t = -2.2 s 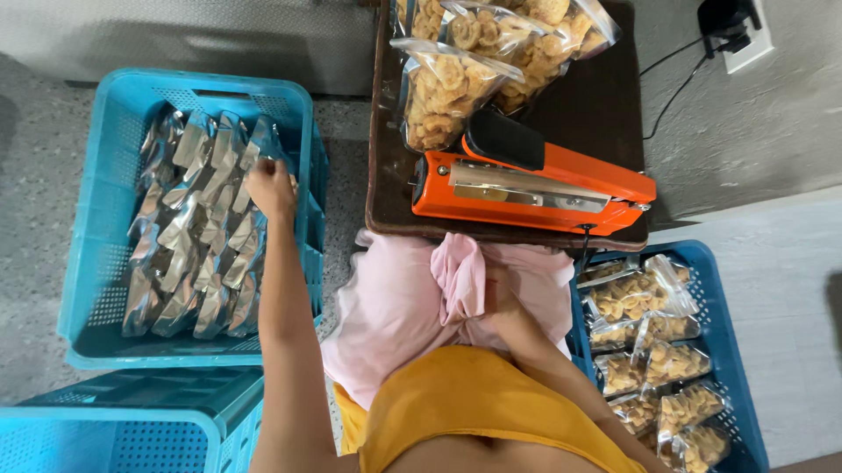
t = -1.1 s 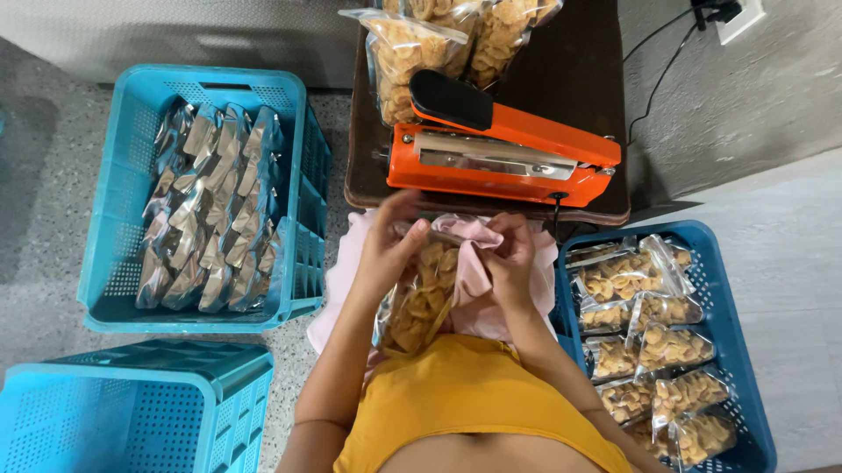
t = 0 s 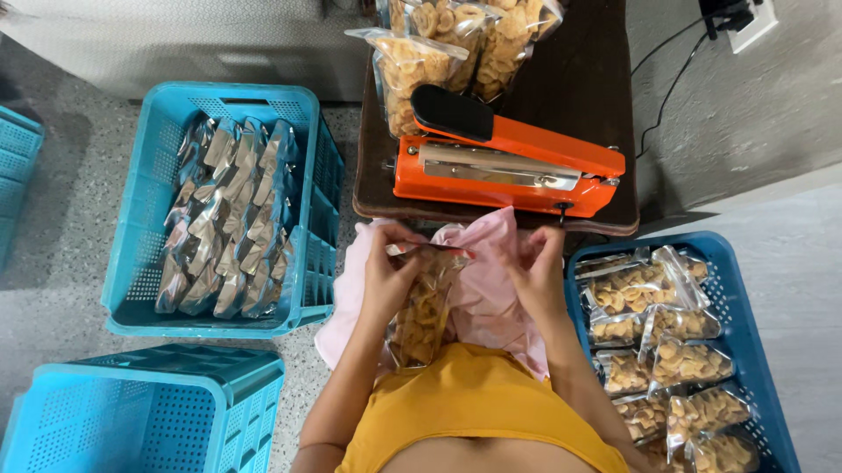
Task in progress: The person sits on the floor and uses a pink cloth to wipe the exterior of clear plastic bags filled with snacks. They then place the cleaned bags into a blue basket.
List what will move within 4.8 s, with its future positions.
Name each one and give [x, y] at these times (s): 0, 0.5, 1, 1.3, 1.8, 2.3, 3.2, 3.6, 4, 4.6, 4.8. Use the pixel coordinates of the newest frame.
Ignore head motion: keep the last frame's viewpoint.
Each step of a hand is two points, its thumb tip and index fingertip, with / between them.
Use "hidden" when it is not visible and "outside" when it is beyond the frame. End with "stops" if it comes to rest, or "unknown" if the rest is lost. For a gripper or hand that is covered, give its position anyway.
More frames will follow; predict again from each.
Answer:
pink wiping cloth: [487, 263] [484, 261] [520, 262] [461, 258] [436, 237] [417, 246] [432, 239] [413, 255] [434, 255] [436, 256] [446, 270]
clear silver-backed snack bag: [422, 302] [414, 304] [411, 304] [408, 313] [406, 304] [398, 305] [371, 298] [373, 312] [370, 300] [371, 294] [394, 289]
left hand: [424, 255]/[409, 235] [409, 256]/[392, 237] [409, 255]/[392, 236] [411, 254]/[398, 234] [396, 241]/[405, 227] [381, 247]/[389, 232] [358, 225]/[372, 218] [371, 244]/[374, 239] [358, 239]/[366, 232] [342, 225]/[345, 232] [340, 212]/[349, 223]
right hand: [498, 252]/[527, 238] [500, 253]/[511, 248] [507, 265]/[488, 255] [436, 285]/[440, 268] [422, 245]/[417, 233] [423, 257]/[407, 241] [428, 246]/[422, 237] [407, 257]/[396, 225] [430, 248]/[418, 232] [431, 247]/[421, 225] [429, 246]/[419, 225]

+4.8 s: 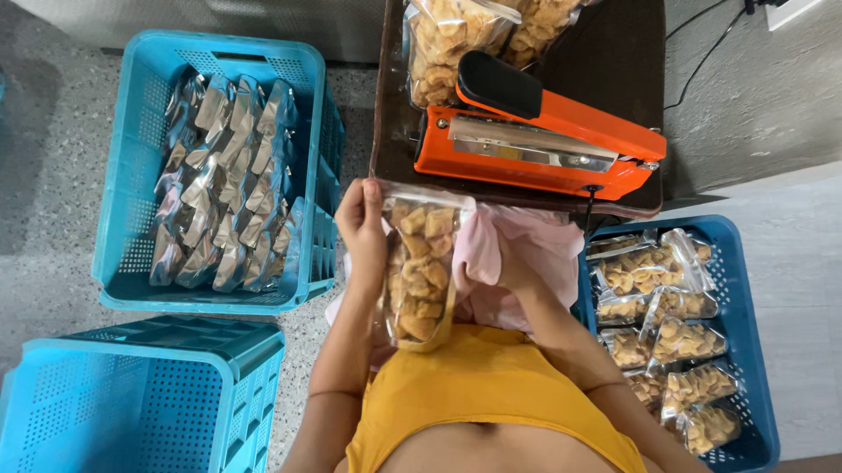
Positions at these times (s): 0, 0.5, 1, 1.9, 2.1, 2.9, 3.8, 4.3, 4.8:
pink wiping cloth: [479, 250] [472, 222] [453, 225] [468, 248] [501, 249] [454, 272] [484, 288] [546, 286] [546, 286]
clear silver-backed snack bag: [424, 267] [434, 261] [416, 238] [362, 181] [390, 190] [413, 187] [394, 195] [540, 188] [685, 2]
left hand: [372, 183]/[379, 194] [446, 248]/[412, 204] [442, 266]/[402, 214] [339, 222]/[345, 197] [334, 203]/[346, 163] [407, 255]/[398, 172] [352, 231]/[373, 176] [519, 179]/[519, 125] unknown
right hand: [463, 224]/[452, 200] [463, 208]/[460, 181] [433, 244]/[437, 208] [433, 246]/[448, 213] [443, 233]/[456, 199] [425, 312]/[434, 244] [444, 274]/[470, 196] [533, 239]/[546, 174] [644, 51]/outside

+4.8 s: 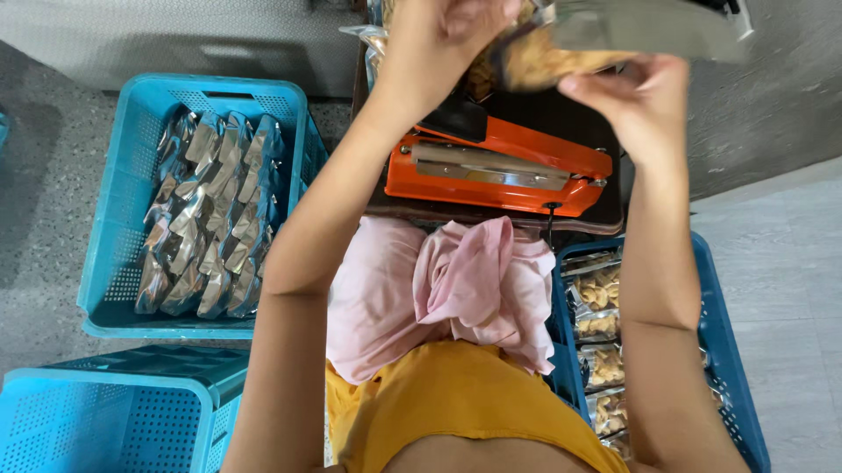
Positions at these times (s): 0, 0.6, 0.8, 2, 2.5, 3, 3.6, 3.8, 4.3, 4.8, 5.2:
pink wiping cloth: [467, 272] [467, 272] [467, 272] [424, 270] [394, 270] [375, 248] [387, 255] [398, 263] [450, 266] [481, 264] [439, 245]
clear silver-backed snack bag: [599, 39] [492, 76] stops
clear silver-backed snack bag: [257, 261] [257, 261] [257, 261] [257, 261] [257, 261] [257, 261] [237, 217] [216, 235] [387, 285] [409, 282] [408, 290]
right hand: [568, 81]/[604, 36] [500, 113]/[501, 85] [554, 121]/[559, 86] [464, 267]/[452, 264] [429, 276]/[418, 270] [396, 250]/[400, 239] [403, 266]/[407, 245] [405, 295]/[402, 264] [445, 273]/[450, 249] [446, 280]/[470, 238] [439, 240]/[452, 220]

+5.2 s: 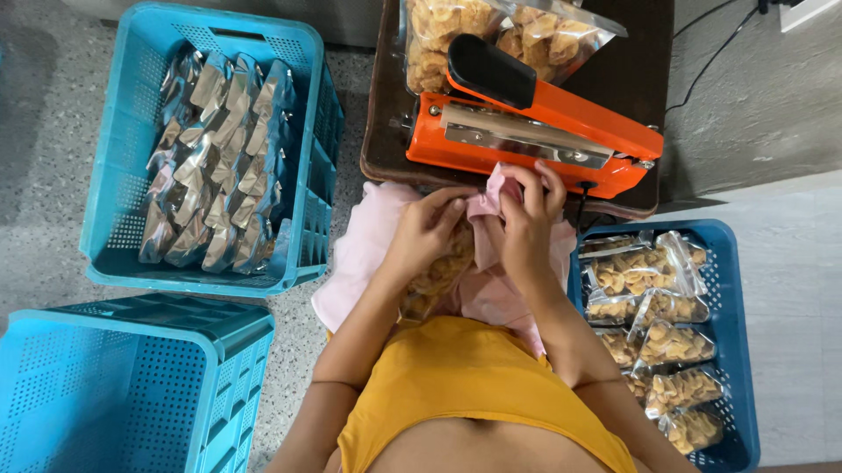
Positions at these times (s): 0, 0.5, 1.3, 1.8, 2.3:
pink wiping cloth: [492, 223] [489, 229] [488, 235] [490, 240] [507, 253]
left hand: [461, 203]/[469, 188] [452, 193]/[461, 187] [447, 191]/[456, 185] [455, 212]/[467, 195] [443, 199]/[442, 198]
right hand: [474, 212]/[491, 192] [484, 220]/[489, 204] [493, 229]/[501, 212] [471, 215]/[480, 191] [496, 232]/[505, 218]

